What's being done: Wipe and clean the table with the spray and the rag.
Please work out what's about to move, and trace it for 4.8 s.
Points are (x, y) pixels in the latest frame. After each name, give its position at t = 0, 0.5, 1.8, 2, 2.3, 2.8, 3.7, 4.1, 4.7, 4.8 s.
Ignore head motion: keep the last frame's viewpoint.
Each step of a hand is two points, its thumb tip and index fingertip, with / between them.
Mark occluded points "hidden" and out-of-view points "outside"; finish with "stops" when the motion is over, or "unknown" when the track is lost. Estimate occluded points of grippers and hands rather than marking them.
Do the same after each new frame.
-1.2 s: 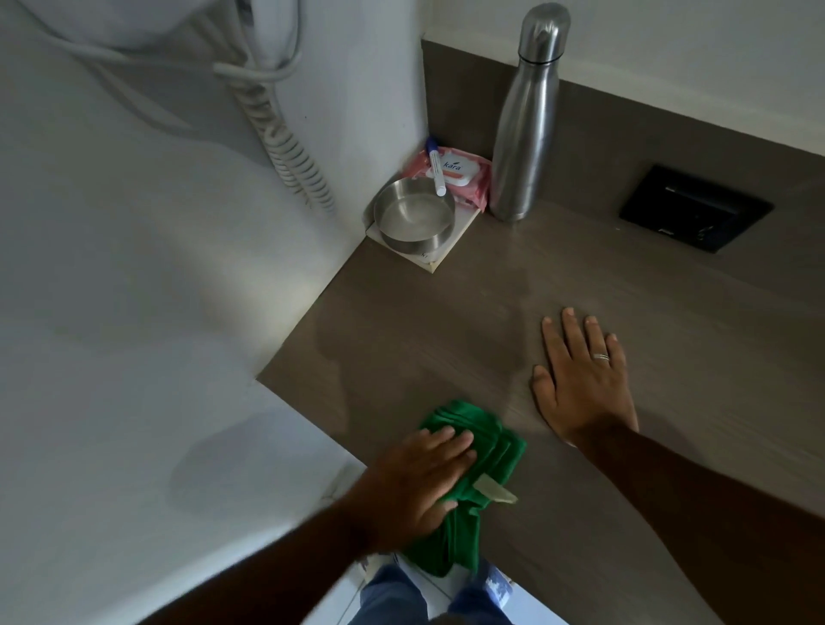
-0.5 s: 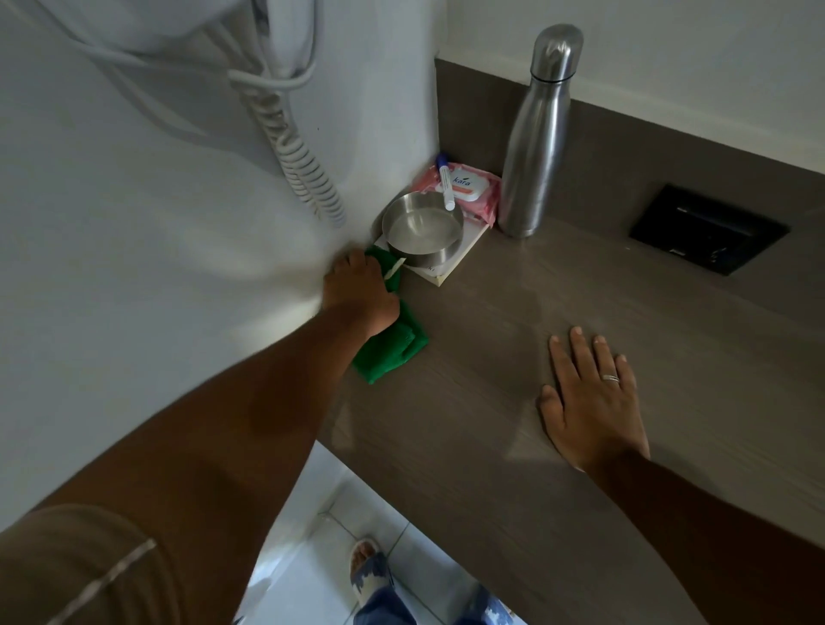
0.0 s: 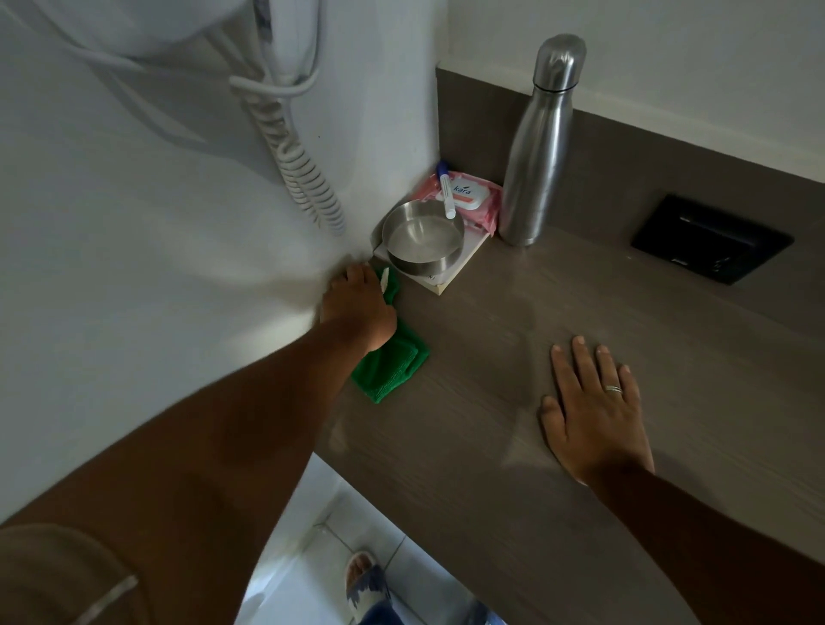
green rag: (388, 340) (394, 331) (453, 366) (542, 348) (659, 474) (661, 358) (538, 475) (516, 589) outside outside
left hand: (386, 307)/(362, 264) (401, 311)/(372, 272) (467, 373)/(465, 323) (575, 366)/(561, 309) (658, 465)/(672, 404) (478, 360)/(472, 312) (472, 362)/(471, 313) (529, 471)/(519, 404) (720, 586)/(700, 539) outside
right hand: (549, 395)/(565, 350) (551, 397)/(566, 351) (726, 471)/(745, 425) outside (735, 554)/(757, 502) (628, 329)/(675, 307) (501, 466)/(525, 420) outside outside outside

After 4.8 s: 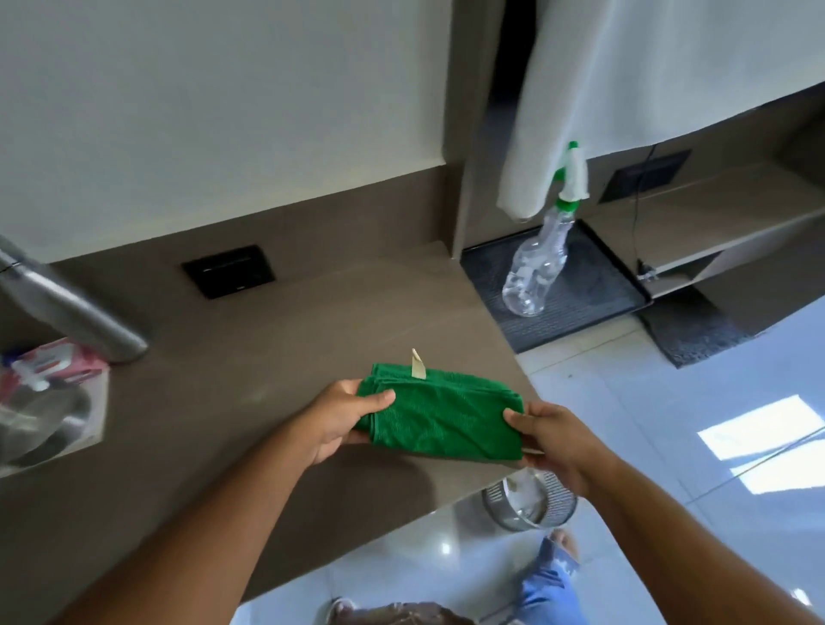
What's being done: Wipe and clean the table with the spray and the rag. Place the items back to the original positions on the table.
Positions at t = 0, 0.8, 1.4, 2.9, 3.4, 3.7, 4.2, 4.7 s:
green rag: (441, 414) (567, 279) (574, 268) hidden (593, 281) (593, 281) (593, 281) hidden
steel water bottle: (64, 309) (64, 309) (64, 309) (262, 277) (420, 216) (427, 223) (434, 224) (434, 224)
round steel ashtray: (39, 423) hidden hidden (174, 390) (375, 271) (388, 268) (359, 270) (359, 270)
left hand: (394, 397)/(391, 389) (599, 292)/(596, 302) (519, 313)/(514, 315) (210, 445)/(196, 438) (367, 318)/(369, 307) (388, 310)/(390, 304) (274, 317)/(262, 292) (40, 386)/(12, 392)
right hand: (504, 418)/(505, 423) (576, 228)/(566, 221) (592, 304)/(579, 285) (221, 230)/(232, 188) (402, 171)/(405, 136) (425, 174)/(419, 144) (332, 230)/(322, 176) (96, 364)/(104, 367)

